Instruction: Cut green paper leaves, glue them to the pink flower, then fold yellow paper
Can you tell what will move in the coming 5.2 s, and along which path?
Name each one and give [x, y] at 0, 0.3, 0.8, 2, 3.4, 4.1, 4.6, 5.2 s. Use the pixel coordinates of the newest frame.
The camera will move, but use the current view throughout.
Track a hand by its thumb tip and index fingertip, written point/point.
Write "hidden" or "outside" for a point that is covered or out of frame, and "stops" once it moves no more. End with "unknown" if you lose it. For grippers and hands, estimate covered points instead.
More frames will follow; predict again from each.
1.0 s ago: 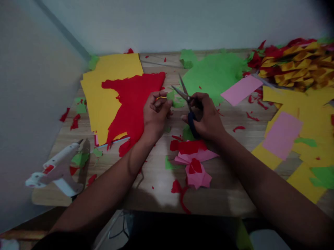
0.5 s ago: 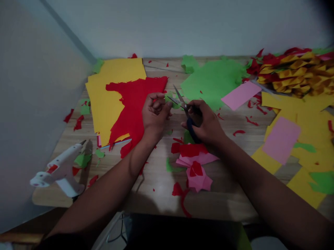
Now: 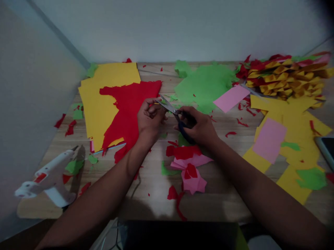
dark-handled scissors: [176, 114] [177, 114] [185, 109] [179, 112] [182, 109] [184, 114] stops
small green paper leaf: [162, 103] [162, 102] [163, 102] [161, 104] [169, 111] [178, 122] [180, 116] [181, 112]
left hand: [168, 106]/[158, 102] [169, 106]/[157, 103] [168, 105]/[158, 102] [166, 104]/[157, 99] [171, 107]/[166, 108] [180, 117]/[178, 116] [182, 120]/[177, 111] [173, 108]/[167, 108]
right hand: [176, 127]/[178, 112] [176, 127]/[178, 112] [178, 122]/[184, 108] [178, 127]/[180, 111] [186, 120]/[187, 105] [179, 120]/[180, 122] [192, 109]/[193, 116] [188, 113]/[190, 117]

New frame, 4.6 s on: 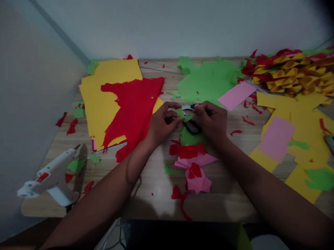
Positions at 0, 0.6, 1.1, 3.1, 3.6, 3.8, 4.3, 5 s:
white hot glue gun: [50, 178] [50, 178] [50, 178] [282, 177] [248, 188] [242, 193] [229, 189] [214, 184]
small green paper leaf: [183, 114] [185, 109] [201, 161] [205, 167] [193, 155] [190, 154] [193, 154] [190, 155]
left hand: [186, 118]/[180, 108] [177, 105]/[170, 106] [125, 136]/[115, 151] [211, 160]/[200, 157] [188, 157]/[188, 152] [187, 151]/[186, 148] [188, 156]/[188, 151] [185, 153]/[187, 152]
right hand: [196, 106]/[197, 114] [192, 111]/[193, 114] [205, 154]/[209, 155] [246, 187]/[234, 163] [236, 189]/[226, 183] [236, 191]/[228, 185] unknown

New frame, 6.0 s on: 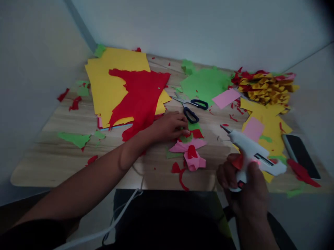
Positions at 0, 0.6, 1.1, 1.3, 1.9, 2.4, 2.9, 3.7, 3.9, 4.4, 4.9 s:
white hot glue gun: [249, 153] [141, 120] [32, 136] [48, 134] [52, 134] stops
small green paper leaf: [187, 138] [188, 140] [188, 140] [188, 140] [188, 140] [188, 140] [188, 136] [189, 139] [189, 138] [187, 142] [185, 146]
left hand: [189, 133]/[186, 134] [139, 154]/[133, 139] [53, 145]/[44, 145] [59, 145]/[52, 148] unknown
right hand: [250, 161]/[229, 160] [125, 153]/[134, 120] [96, 182]/[84, 159] [150, 185]/[140, 178] [199, 136]/[196, 133] [193, 136]/[193, 137] [198, 138]/[196, 140] [201, 135]/[199, 138] [196, 143]/[193, 135] [194, 140]/[194, 142] [191, 144]/[194, 146]

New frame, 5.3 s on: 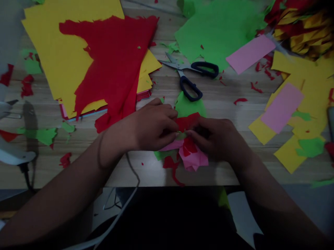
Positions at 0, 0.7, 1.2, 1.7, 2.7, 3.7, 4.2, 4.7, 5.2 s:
small green paper leaf: [181, 135] [180, 137] hidden hidden [179, 113] [168, 112] stops
pink and red paper flower: [190, 144] [190, 145] [190, 146] [189, 144] [178, 124] [173, 124] [168, 122] stops
left hand: [176, 135]/[167, 139] [177, 135]/[165, 139] [186, 135]/[179, 128] [187, 132]/[177, 127] [181, 109]/[179, 97] [158, 77]/[158, 98] [162, 87]/[155, 104] [158, 88]/[152, 101] [163, 95]/[146, 109]
right hand: [188, 134]/[192, 135] [187, 133]/[191, 134] [186, 135]/[192, 136] [192, 132]/[188, 127] [198, 123]/[186, 112] [183, 119]/[170, 114] [173, 123]/[163, 120] [173, 122]/[161, 116] [177, 119]/[169, 118]

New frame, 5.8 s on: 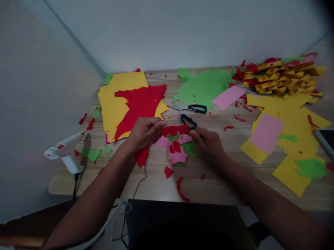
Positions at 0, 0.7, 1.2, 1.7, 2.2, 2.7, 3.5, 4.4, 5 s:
pink and red paper flower: [175, 145] [175, 145] [175, 145] [175, 145] [184, 146] [178, 135] [168, 145] stops
palm-sized green paper piece: [190, 149] [188, 150] [189, 150] [192, 144] [207, 141] [219, 121] [179, 140] [161, 105] [154, 85]
left hand: [164, 122]/[156, 135] [54, 175]/[41, 172] [81, 162]/[79, 165] unknown
right hand: [189, 132]/[194, 142] [187, 141]/[188, 144] [187, 139]/[188, 142] [199, 138]/[200, 137] [216, 141]/[217, 145] [236, 129]/[248, 134] [188, 131]/[185, 123] [197, 110]/[197, 107] [192, 122]/[191, 111]

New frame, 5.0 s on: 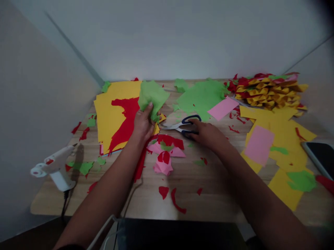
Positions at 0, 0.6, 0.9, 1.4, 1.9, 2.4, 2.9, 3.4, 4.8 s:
dark-handled scissors: [181, 126] [198, 116] [186, 122] [180, 125] [182, 125] [181, 125] [181, 123] [181, 122] [179, 126]
palm-sized green paper piece: [152, 97] [154, 103] [157, 105] [160, 105] [160, 106] [160, 106] [166, 115] [166, 112] [138, 108]
left hand: [154, 100]/[151, 103] [157, 111]/[153, 108] [159, 112]/[156, 108] [162, 114]/[159, 110] [163, 114]/[161, 110] [162, 114]/[162, 110] [168, 119]/[166, 118] [166, 119]/[165, 118] [163, 112]/[161, 114]
right hand: [189, 132]/[188, 120] [189, 125]/[196, 122] [184, 130]/[188, 115] [180, 133]/[182, 118] [182, 130]/[182, 122] [180, 133]/[183, 120] [179, 131]/[182, 120] [178, 131]/[182, 117] [177, 135]/[177, 125]

